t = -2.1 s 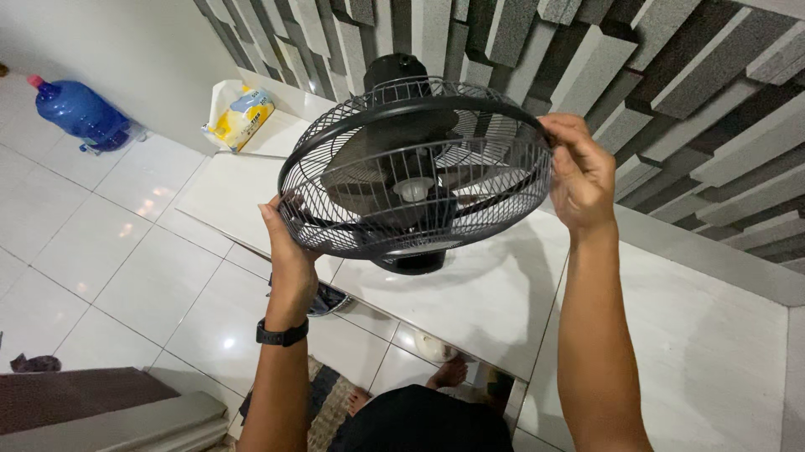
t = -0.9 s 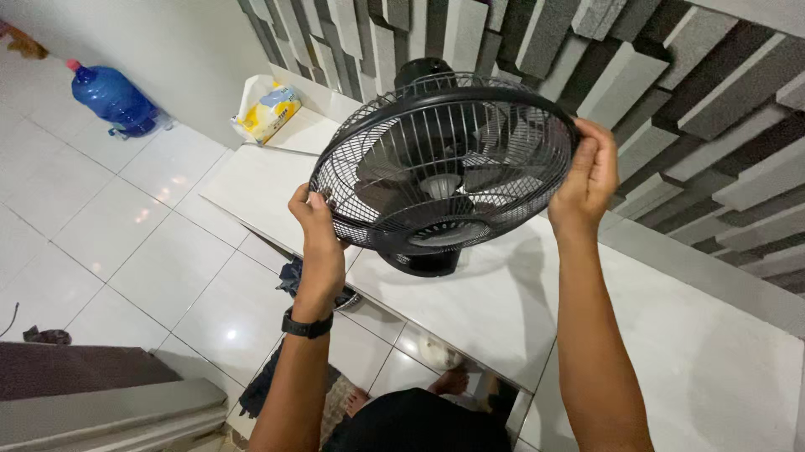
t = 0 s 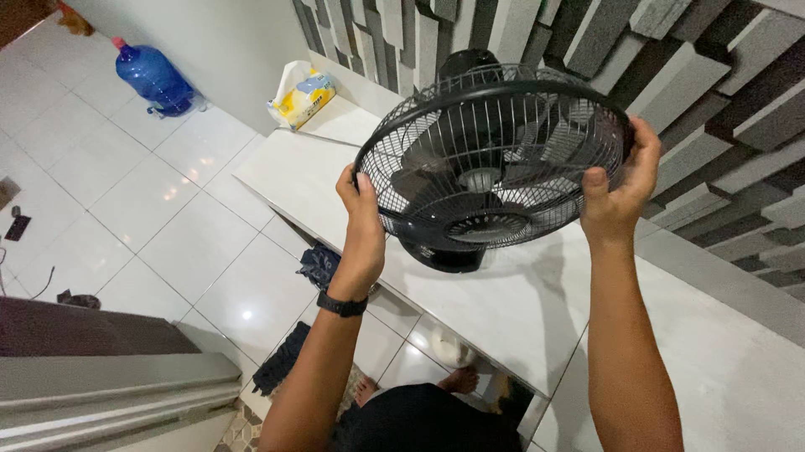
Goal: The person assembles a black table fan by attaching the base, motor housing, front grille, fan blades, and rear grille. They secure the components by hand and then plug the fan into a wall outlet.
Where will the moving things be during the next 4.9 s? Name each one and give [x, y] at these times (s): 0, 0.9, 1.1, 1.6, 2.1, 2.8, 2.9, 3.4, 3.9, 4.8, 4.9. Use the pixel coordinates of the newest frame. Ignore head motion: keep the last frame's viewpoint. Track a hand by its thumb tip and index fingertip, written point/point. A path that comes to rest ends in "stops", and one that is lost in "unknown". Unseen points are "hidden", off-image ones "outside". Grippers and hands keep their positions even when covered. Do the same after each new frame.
black table fan: [485, 161] [506, 162] [504, 160] [503, 164] [494, 158] [462, 151] [457, 152] [453, 152] [477, 153] stops
left hand: [362, 173]/[360, 155] [385, 219]/[387, 208] [387, 221]/[422, 220] [385, 224]/[432, 219] [377, 232]/[421, 218] [371, 189]/[333, 143] [367, 191]/[329, 144] [347, 179]/[321, 138] [381, 178]/[352, 131] [367, 147]/[373, 116] [363, 139]/[370, 115]
right hand: [588, 171]/[627, 123] [630, 175]/[655, 128] [629, 172]/[655, 126] [623, 181]/[645, 132] [662, 167]/[654, 125] [584, 208]/[591, 154] [578, 209]/[581, 152] [560, 216]/[577, 150] [582, 213]/[596, 156] [592, 198]/[579, 139] [591, 198]/[586, 141]

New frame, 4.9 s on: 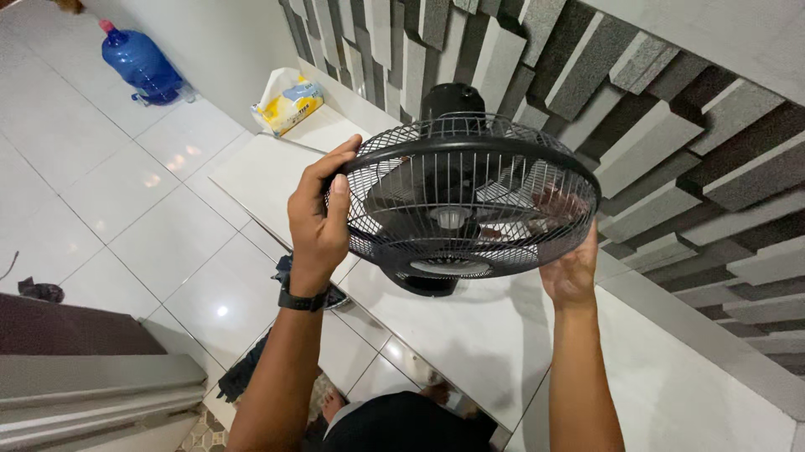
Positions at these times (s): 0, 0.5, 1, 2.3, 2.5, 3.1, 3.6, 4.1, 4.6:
black table fan: [458, 195] [458, 195] [471, 189] [438, 173] [438, 173] [423, 165] [410, 168] stops
small brown screwdriver: hidden hidden hidden [597, 209] [569, 230] [532, 234] hidden hidden hidden
left hand: [341, 175]/[350, 151] [458, 151]/[456, 130] [504, 207]/[509, 129] [443, 290]/[452, 270] [557, 296]/[572, 289] [559, 227]/[557, 213] [540, 233]/[543, 229] [556, 215]/[547, 216] [544, 225]/[541, 220]
right hand: [569, 252]/[570, 189] [567, 256]/[566, 204] [569, 251]/[567, 203] [596, 220]/[620, 199] [574, 233]/[583, 216] [536, 245]/[542, 231] [513, 251]/[520, 239] [523, 247]/[521, 224] [507, 249]/[503, 227]

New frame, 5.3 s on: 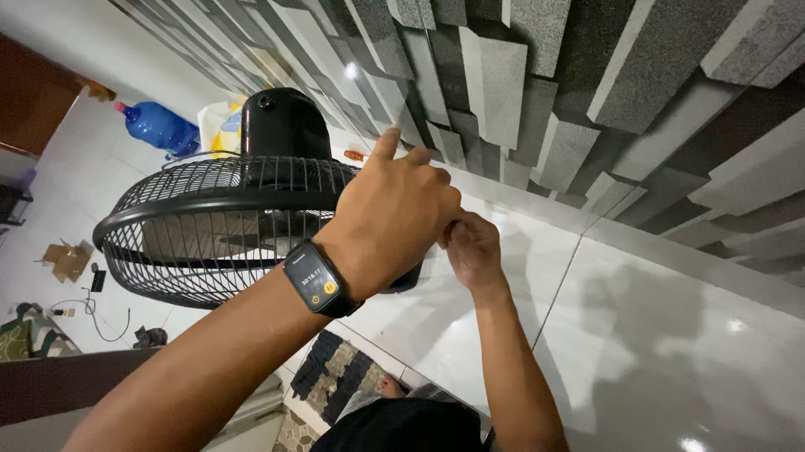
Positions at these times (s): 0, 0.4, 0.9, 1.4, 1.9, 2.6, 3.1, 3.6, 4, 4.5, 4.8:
black table fan: [254, 216] [251, 215] [259, 211] [257, 210] [254, 211] [253, 233] [241, 234] [240, 237] [244, 233] [249, 224] [250, 215]
left hand: [432, 219]/[428, 219] [431, 224]/[429, 215] [437, 221]/[435, 223] [441, 212]/[437, 210] [431, 218]/[429, 211] [333, 339]/[276, 335] [323, 324]/[218, 276] [324, 317]/[224, 274] [326, 315]/[230, 266] [344, 242]/[331, 201] [333, 295]/[378, 197]
right hand: [462, 228]/[441, 212] [441, 236]/[436, 210] [447, 233]/[441, 213] [456, 234]/[443, 212] [460, 222]/[441, 220] [434, 256]/[440, 234] [437, 256]/[436, 234] [439, 256]/[440, 230] [440, 250]/[441, 229] [441, 249]/[445, 228] [437, 245]/[443, 223]

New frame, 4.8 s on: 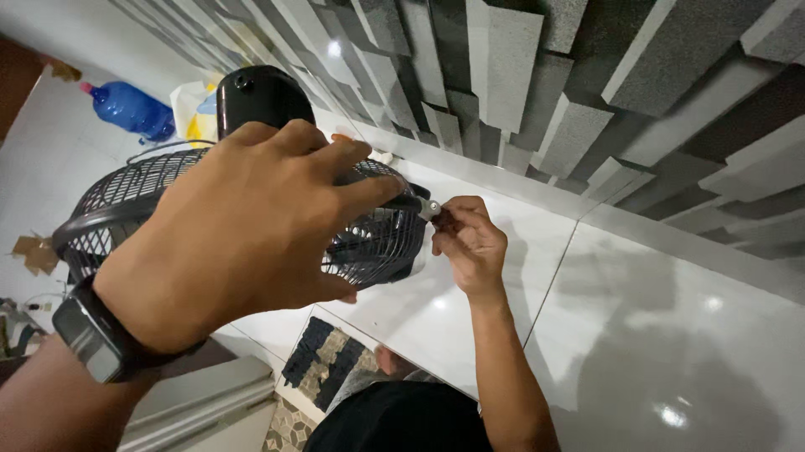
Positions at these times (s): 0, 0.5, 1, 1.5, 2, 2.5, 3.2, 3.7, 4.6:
black table fan: [254, 201] [240, 190] [240, 206] [399, 196] [437, 197] [488, 225] [658, 281] stops
small brown screwdriver: [444, 218] [446, 213] [497, 227] hidden hidden hidden hidden hidden hidden
grey power cord with plug: hidden hidden hidden hidden [215, 186] [215, 186] [221, 173] [209, 187] [26, 22]
left hand: [342, 285]/[390, 182] [325, 266]/[382, 170] [371, 300]/[412, 196] [348, 362]/[362, 340] [401, 310]/[388, 277] [348, 267]/[354, 245] [265, 203]/[277, 201] [246, 189]/[251, 193] [200, 83]/[222, 96]
right hand: [440, 234]/[447, 211] [443, 232]/[453, 209] [488, 229]/[490, 217] [452, 218]/[441, 215] [448, 218]/[442, 219] [409, 259]/[416, 260] [279, 192]/[282, 177] [359, 206]/[355, 215] outside

